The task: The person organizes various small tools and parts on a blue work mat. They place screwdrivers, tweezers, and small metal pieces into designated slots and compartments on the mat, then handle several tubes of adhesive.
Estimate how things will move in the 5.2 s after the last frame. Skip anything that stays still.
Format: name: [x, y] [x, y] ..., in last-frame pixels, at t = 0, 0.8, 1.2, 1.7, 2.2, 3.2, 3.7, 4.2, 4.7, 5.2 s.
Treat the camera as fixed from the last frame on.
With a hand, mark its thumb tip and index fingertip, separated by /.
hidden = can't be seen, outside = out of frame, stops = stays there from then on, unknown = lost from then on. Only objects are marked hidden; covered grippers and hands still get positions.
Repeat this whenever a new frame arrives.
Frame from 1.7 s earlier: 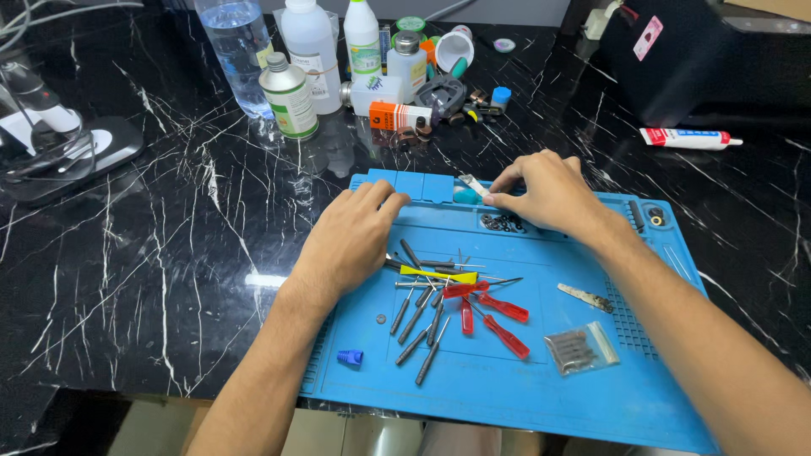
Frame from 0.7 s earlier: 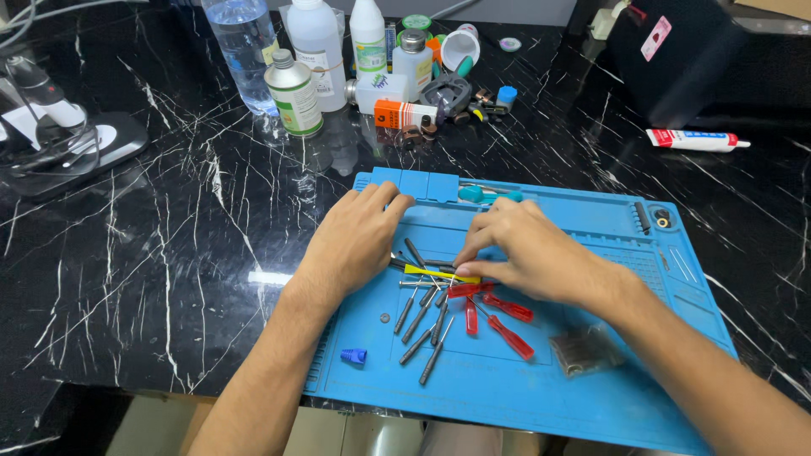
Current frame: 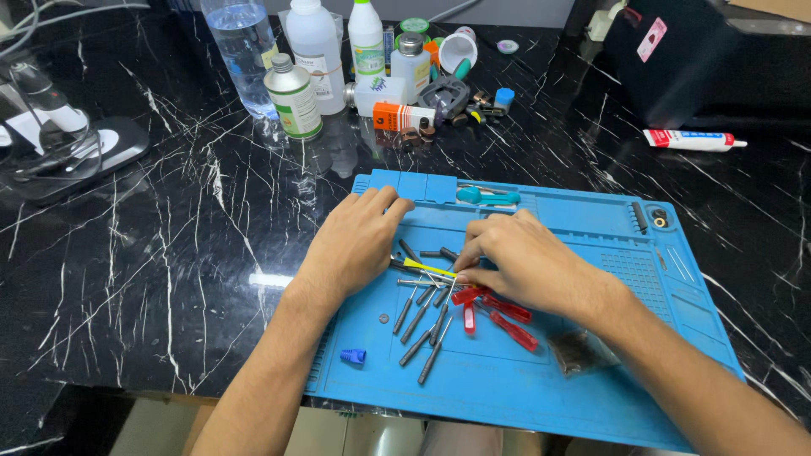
yellow plastic spudger: [438, 271] [505, 196] [486, 204] stops
flat metal blade with worn end: [587, 297] [587, 297] [587, 297] [587, 297] [587, 297] [587, 295] [515, 186] [487, 183] [494, 183] [494, 183]
left hand: [381, 229]/[404, 209] [379, 230]/[404, 209] [381, 232]/[404, 210] [382, 232]/[404, 211] [381, 231]/[403, 210] [480, 200]/[483, 196] [469, 200]/[480, 199] [469, 193]/[481, 167] [471, 189]/[479, 176] [470, 197]/[473, 176]
right hand: [462, 278]/[462, 275] [529, 199]/[523, 194] [508, 198]/[503, 194] [509, 204]/[506, 201] [517, 197]/[520, 195] [590, 306]/[595, 302] [540, 190]/[537, 186] [510, 178]/[503, 179] [534, 191]/[521, 186] [522, 207]/[515, 206]

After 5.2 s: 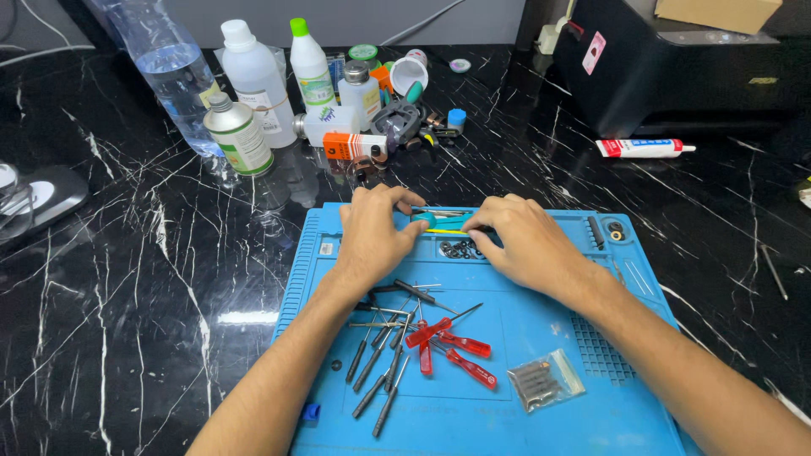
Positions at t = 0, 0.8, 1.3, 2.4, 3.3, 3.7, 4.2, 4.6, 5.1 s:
black precision screwdriver: [423, 296] [423, 296] [423, 296] [477, 269] [593, 204] [543, 233] [558, 214] [504, 200] [494, 204]
left hand: [419, 228]/[422, 206] [424, 222]/[442, 206] [414, 220]/[435, 197] [397, 240]/[406, 232] [570, 227]/[576, 200] [502, 214]/[511, 197] [527, 227]/[534, 203] [486, 213]/[489, 203] [469, 209]/[478, 208]
right hand: [473, 235]/[467, 233] [470, 223]/[466, 224] [476, 236]/[472, 230] [481, 274]/[478, 266] [584, 221]/[593, 172] [550, 235]/[544, 232] [578, 218]/[566, 214] [612, 203]/[617, 170] [617, 224]/[592, 212]

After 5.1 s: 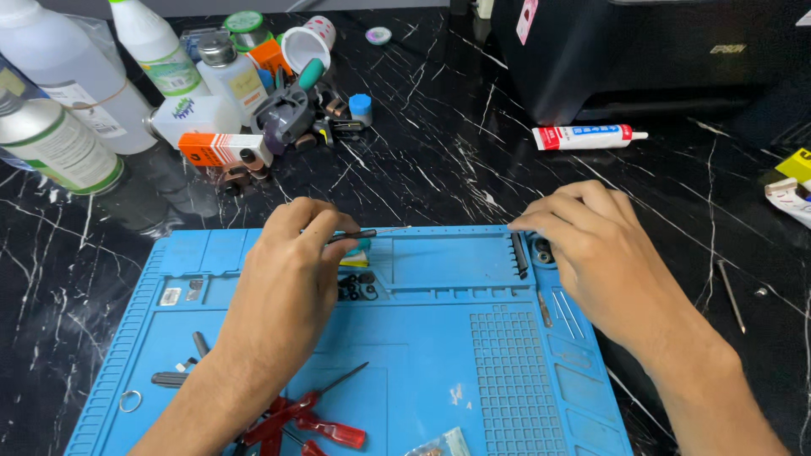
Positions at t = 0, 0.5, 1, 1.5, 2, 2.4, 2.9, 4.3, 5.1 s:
black precision screwdriver: [362, 234] [425, 271] [417, 283] [423, 307] stops
black precision screwdriver: [201, 345] [201, 345] [201, 345] [201, 345] [201, 345] [201, 345] [191, 353] [427, 274] [424, 281]
left hand: [340, 237]/[354, 235] [404, 267]/[410, 266] [393, 271]/[425, 276] [388, 270]/[408, 266] [282, 408]/[291, 417] [295, 449]/[289, 414] [184, 385]/[224, 385] [419, 267]/[442, 256] [208, 370]/[236, 353]
right hand: [541, 243]/[511, 229] [524, 250]/[499, 233] [520, 255]/[493, 242] [521, 251]/[500, 244] [465, 296]/[451, 263] [473, 287]/[460, 265] [463, 296]/[451, 274] [480, 279]/[457, 276] [424, 312]/[409, 286]

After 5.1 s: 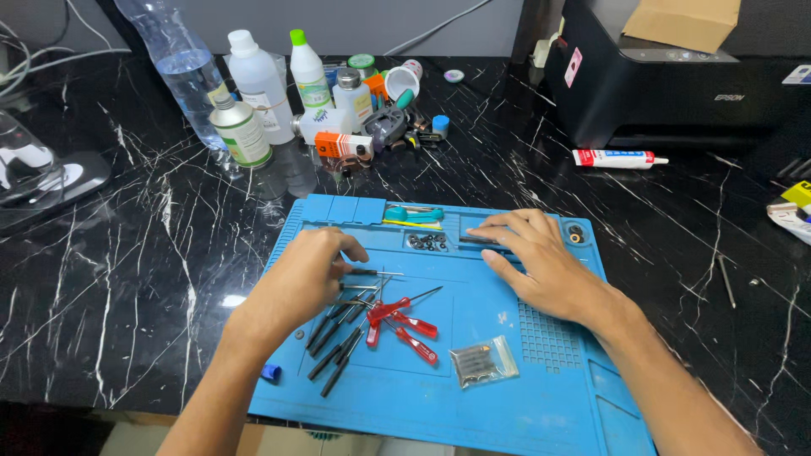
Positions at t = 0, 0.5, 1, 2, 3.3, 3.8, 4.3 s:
black precision screwdriver: [370, 272] [416, 233] [492, 234] stops
black precision screwdriver: [328, 336] [328, 336] [328, 336] [328, 336] [328, 336] [328, 336] [342, 313]
left hand: [343, 274]/[358, 269] [392, 234]/[403, 239] [453, 232]/[472, 224] [319, 281]/[341, 278] [321, 303]/[326, 305] [325, 289]/[327, 291] [345, 310]/[337, 310]
right hand: [487, 253]/[475, 243] [517, 226]/[512, 223] [539, 237]/[513, 233] [524, 241]/[498, 238] [525, 244]/[504, 237] stops

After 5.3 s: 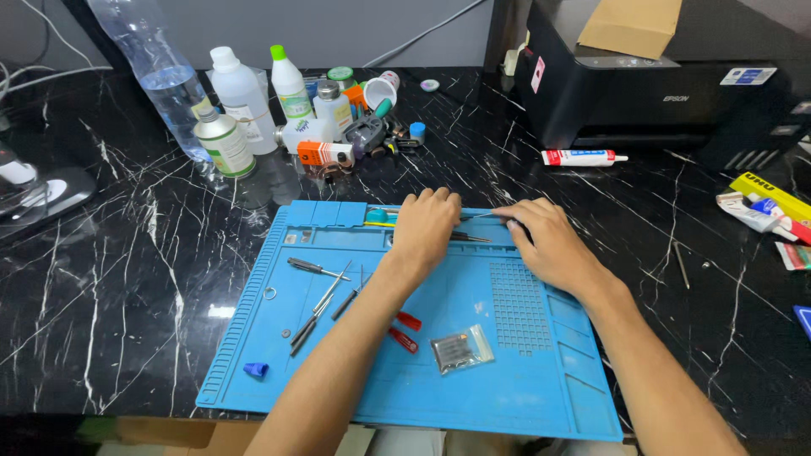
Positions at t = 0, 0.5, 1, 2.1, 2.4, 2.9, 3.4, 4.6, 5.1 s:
black precision screwdriver: [346, 303] [346, 303] [346, 303] [320, 324] [450, 237] [483, 226] [468, 228] [462, 230] hidden
black precision screwdriver: [304, 329] [304, 329] [304, 329] [304, 329] [304, 329] [304, 329] [324, 342] hidden [480, 267]
left hand: [452, 225]/[450, 205] [449, 228]/[450, 220] [328, 300]/[329, 299] [300, 303]/[295, 304] [442, 238]/[441, 234] [393, 274]/[379, 261] [330, 333]/[322, 323] [312, 319]/[323, 288] [483, 285]/[468, 238]
right hand: [510, 225]/[494, 215] [495, 234]/[484, 228] [462, 252]/[453, 242] [474, 243]/[469, 235] [474, 240]/[468, 210] [497, 233]/[492, 226] [482, 226]/[468, 225] [486, 226]/[479, 220] [483, 234]/[478, 230]

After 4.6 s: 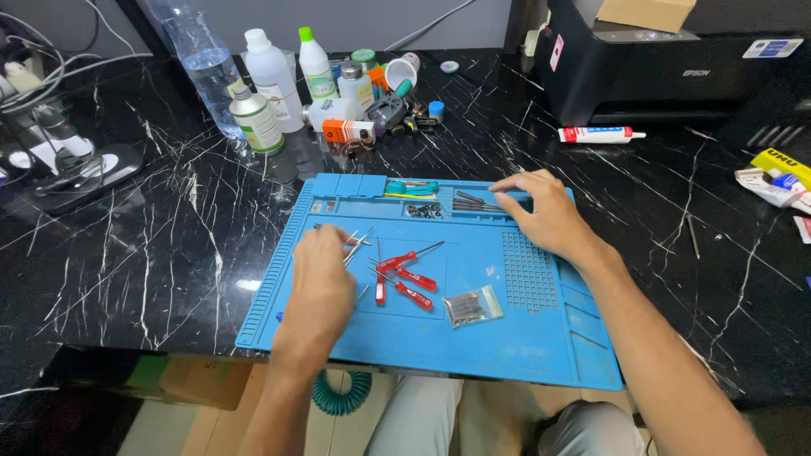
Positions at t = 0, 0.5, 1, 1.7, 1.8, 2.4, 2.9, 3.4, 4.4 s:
black precision screwdriver: hidden [492, 233] [465, 233] stops
black precision screwdriver: [344, 302] [344, 302] [336, 324] [485, 191] [489, 184] [484, 181] [483, 180] stops
black precision screwdriver: [328, 284] [328, 284] [327, 288] [386, 237] [425, 205] [470, 188] [477, 189] [480, 192] [473, 194]
left hand: [335, 276]/[345, 249] [494, 252]/[481, 206] [334, 295]/[323, 297] [370, 250]/[381, 244] [417, 227]/[411, 220] [463, 189]/[464, 191] [466, 191]/[465, 187] [467, 199]/[469, 195] [452, 232]/[452, 227]
right hand: [498, 195]/[492, 190] [495, 203]/[491, 200] [367, 316]/[369, 307] [499, 200]/[498, 192] [501, 192]/[501, 187] [494, 193]/[490, 190] [499, 193]/[496, 190] [511, 194]/[506, 192] [496, 232]/[501, 230]

